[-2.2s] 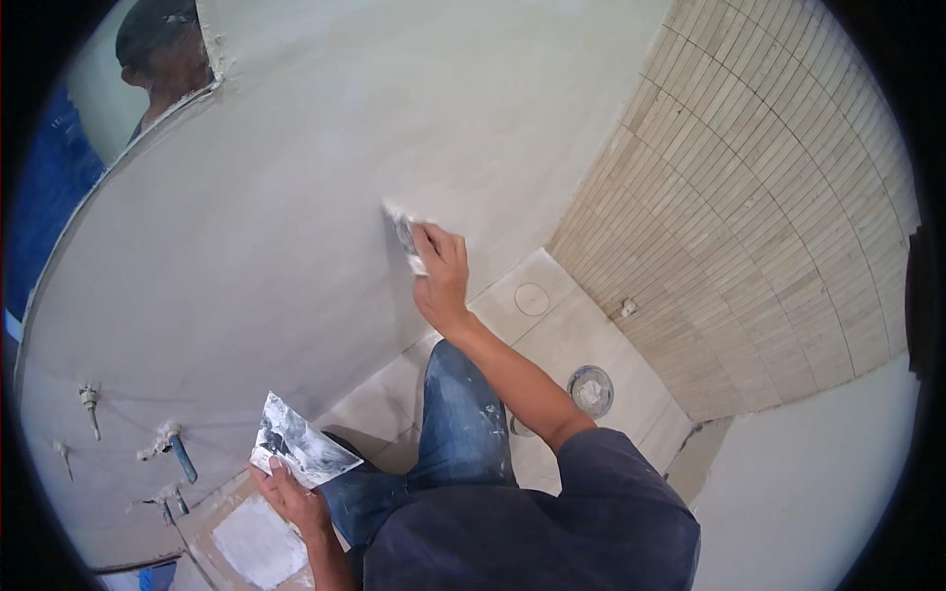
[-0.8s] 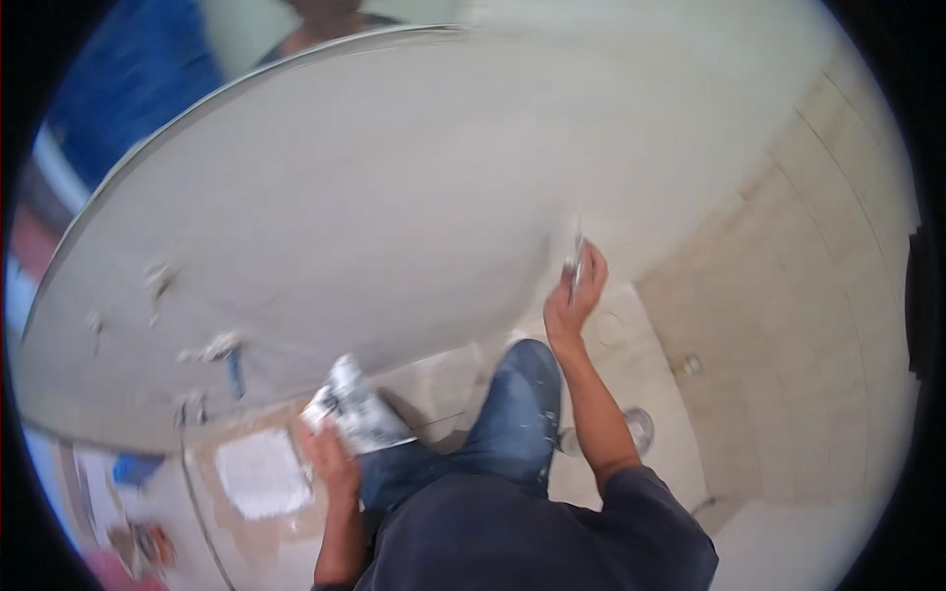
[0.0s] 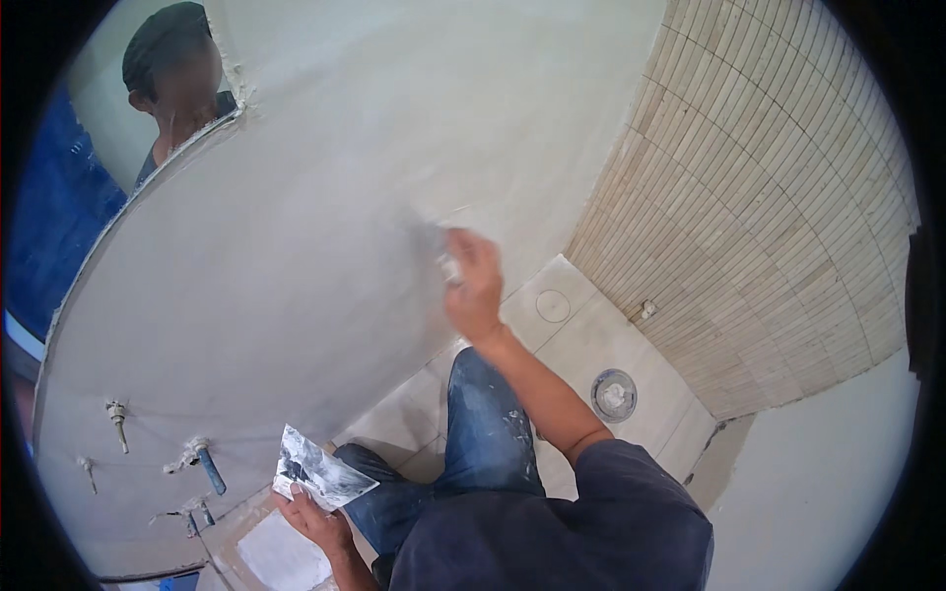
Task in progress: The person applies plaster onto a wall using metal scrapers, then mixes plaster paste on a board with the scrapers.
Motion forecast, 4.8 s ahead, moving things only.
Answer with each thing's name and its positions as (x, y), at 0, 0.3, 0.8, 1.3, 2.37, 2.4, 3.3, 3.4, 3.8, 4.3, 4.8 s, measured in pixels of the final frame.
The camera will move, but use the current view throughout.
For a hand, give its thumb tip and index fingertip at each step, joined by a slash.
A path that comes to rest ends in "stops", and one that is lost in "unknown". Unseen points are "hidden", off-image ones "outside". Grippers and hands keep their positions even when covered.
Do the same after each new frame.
plaster-smeared metal scraper: (316, 471) (318, 469) (317, 473) (316, 470) (317, 471) (318, 471) (319, 420) (317, 412) (229, 444) (297, 472) (300, 470)
plaster-smeared metal scraper: (440, 248) (493, 200) (502, 224) (379, 240) (472, 237) (489, 227) (406, 379) (392, 385) (459, 315) (485, 235) (487, 236)
left hand: (291, 483)/(287, 465) (290, 484)/(287, 468) (290, 482)/(286, 468) (291, 477)/(287, 463) (295, 472)/(291, 457) (296, 474)/(291, 459) (294, 425)/(295, 408) (294, 420)/(293, 403) (239, 461)/(209, 460) (270, 488)/(269, 469) (274, 483)/(273, 467)
right hand: (457, 261)/(450, 226) (477, 223)/(492, 199) (510, 211)/(496, 215) (398, 261)/(375, 224) (449, 263)/(454, 231) (471, 249)/(478, 225) (430, 395)/(400, 388) (422, 395)/(383, 396) (467, 322)/(455, 304) (472, 249)/(485, 229) (489, 225)/(481, 222)

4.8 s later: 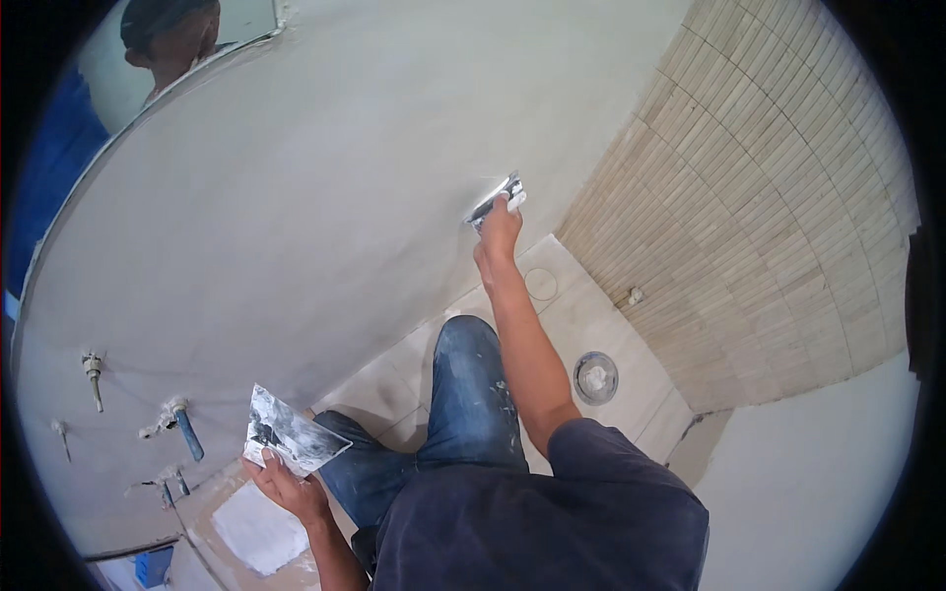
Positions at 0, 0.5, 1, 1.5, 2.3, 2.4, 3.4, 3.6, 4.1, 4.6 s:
plaster-smeared metal scraper: (290, 434) (288, 437) (289, 438) (296, 435) (299, 431) (296, 436) (287, 446) (293, 442) (302, 429) (353, 372)
plaster-smeared metal scraper: (495, 201) (384, 257) (425, 261) (374, 247) (485, 259) (477, 250) (455, 263) (485, 245) (362, 273) (407, 356)
left hand: (262, 449)/(260, 431) (262, 449)/(257, 431) (264, 450)/(259, 434) (268, 448)/(266, 433) (270, 446)/(268, 430) (270, 446)/(268, 430) (260, 456)/(259, 440) (266, 451)/(264, 435) (276, 437)/(273, 419) (323, 372)/(326, 356)
right hand: (499, 190)/(490, 188) (404, 261)/(406, 228) (434, 256)/(452, 236) (389, 256)/(403, 225) (480, 245)/(476, 244) (492, 231)/(481, 232) (457, 258)/(466, 252) (493, 226)/(482, 229) (375, 288)/(376, 257) (427, 375)/(395, 371)

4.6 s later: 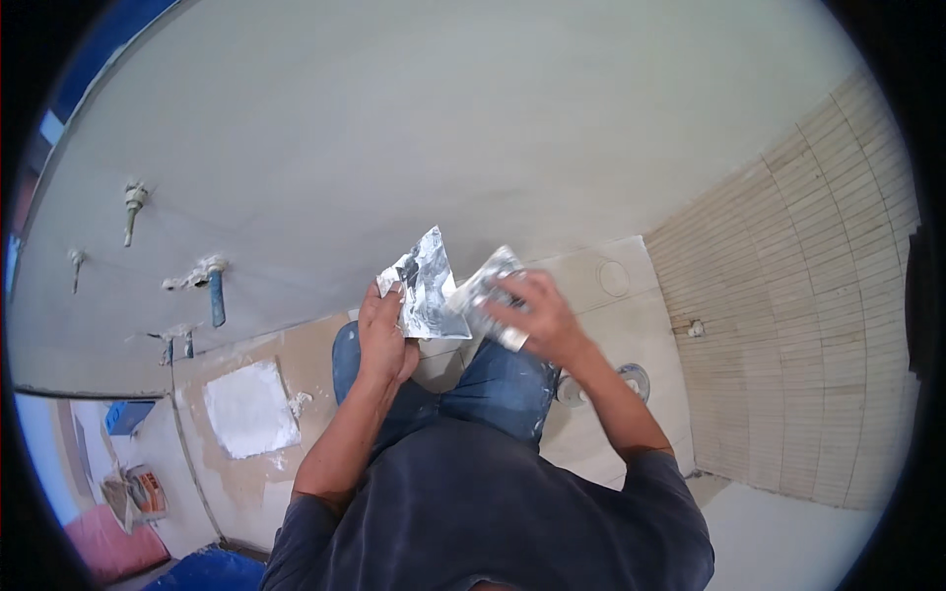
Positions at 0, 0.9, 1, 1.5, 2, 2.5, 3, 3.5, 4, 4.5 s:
plaster-smeared metal scraper: (426, 290) (320, 312) (315, 314) (329, 309) (327, 309) (319, 318) (335, 312) (321, 320) (341, 315) (334, 324)
plaster-smeared metal scraper: (492, 294) (615, 216) (627, 198) (594, 214) (562, 122) (574, 155) (610, 212) (560, 215) (522, 120) (603, 168)
left hand: (395, 279)/(403, 265) (293, 318)/(282, 300) (293, 318)/(282, 301) (305, 311)/(294, 291) (302, 312)/(295, 291) (298, 318)/(293, 299) (308, 315)/(302, 294) (294, 320)/(288, 300) (311, 311)/(313, 295) (307, 322)/(308, 308)
right hand: (503, 321)/(476, 305) (610, 218)/(618, 213) (617, 202)/(629, 198) (609, 203)/(595, 200) (570, 152)/(598, 132) (564, 164)/(581, 160) (597, 206)/(604, 207) (590, 201)/(576, 196) (537, 145)/(563, 110) (601, 199)/(608, 163)

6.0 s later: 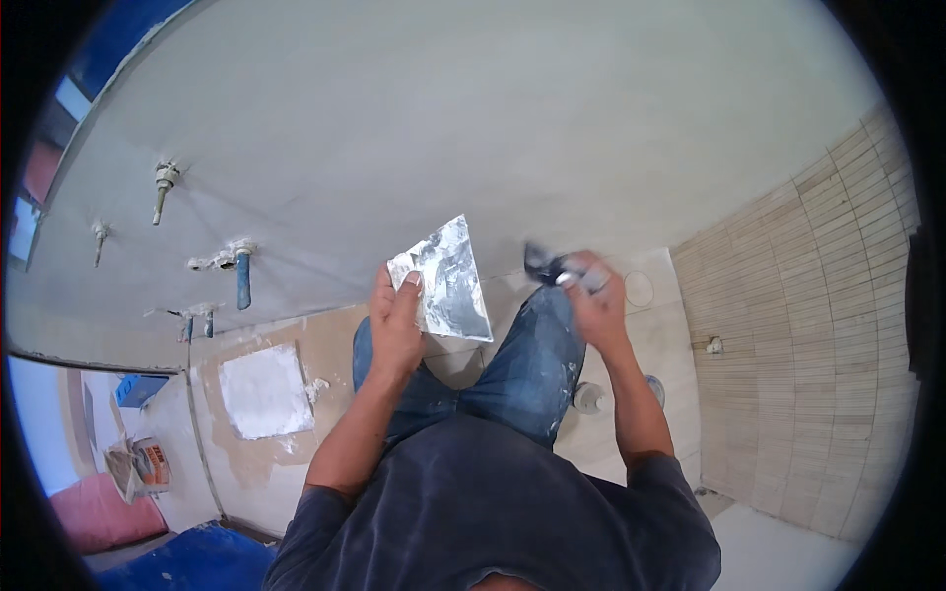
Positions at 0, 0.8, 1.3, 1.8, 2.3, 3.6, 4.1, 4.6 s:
plaster-smeared metal scraper: (445, 281) (431, 269) (363, 298) (348, 310) (357, 309) (371, 306) (368, 315) (388, 310)
plaster-smeared metal scraper: (548, 266) (505, 253) (610, 260) (538, 218) (565, 205) (691, 87) (692, 137) (494, 255)
left hand: (414, 274)/(418, 257) (402, 254)/(403, 237) (326, 297)/(322, 276) (323, 304)/(327, 288) (328, 307)/(331, 291) (343, 304)/(345, 288) (340, 312)/(341, 297) (362, 305)/(363, 293)
right hand: (554, 283)/(545, 265) (529, 293)/(492, 273) (609, 255)/(604, 247) (553, 225)/(569, 219) (572, 207)/(582, 206) (668, 78)/(696, 100) (684, 155)/(700, 132) (493, 263)/(499, 249)

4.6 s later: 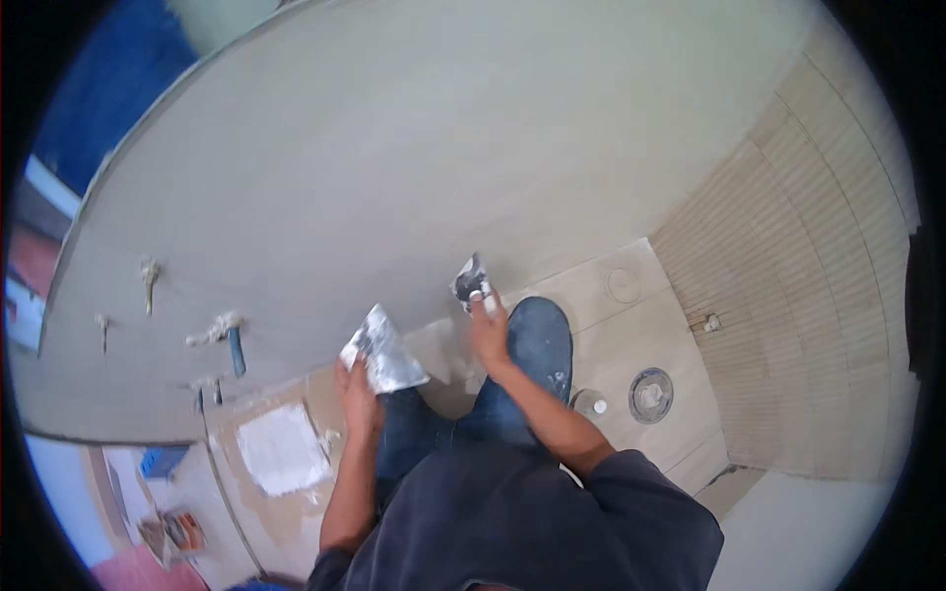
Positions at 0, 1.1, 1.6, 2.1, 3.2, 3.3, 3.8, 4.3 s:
plaster-smeared metal scraper: (381, 353) (369, 400) (344, 469) (321, 476) (268, 484) (278, 488) (292, 453) (284, 468)
plaster-smeared metal scraper: (473, 284) (465, 367) (426, 334) (324, 380) (264, 465) (267, 454) (287, 436) (286, 461)
left hand: (356, 353)/(355, 341) (341, 393)/(345, 377) (330, 477)/(330, 467) (314, 488)/(312, 475) (253, 495)/(259, 497) (269, 498)/(272, 495) (284, 459)/(282, 450) (281, 484)/(285, 479)
right hand: (474, 292)/(478, 277) (451, 355)/(458, 340) (407, 314)/(416, 308) (301, 374)/(313, 365) (260, 458)/(252, 461) (261, 448)/(259, 446) (267, 432)/(282, 443) (288, 449)/(278, 455)

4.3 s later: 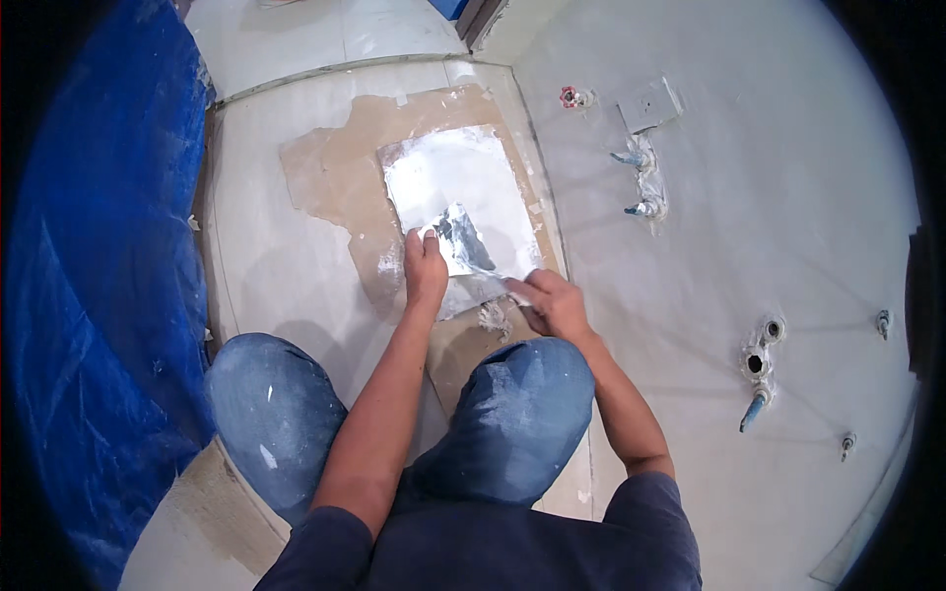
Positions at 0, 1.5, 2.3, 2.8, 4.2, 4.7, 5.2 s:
plaster-smeared metal scraper: (460, 241) (492, 300) (467, 291) (468, 289) (463, 254) (469, 261) (447, 260)
plaster-smeared metal scraper: (503, 284) (532, 330) (553, 319) (540, 322) (516, 258) (515, 237) (477, 266)
left hand: (430, 227)/(429, 226) (472, 275)/(465, 269) (458, 262)/(437, 252) (462, 268)/(437, 255) (450, 227)/(480, 226) (458, 218)/(505, 218) (445, 218)/(485, 211)
right hand: (527, 297)/(518, 275) (540, 321)/(539, 307) (566, 310)/(565, 311) (551, 311)/(545, 313) (520, 230)/(525, 221) (514, 217)/(536, 210) (481, 239)/(507, 223)

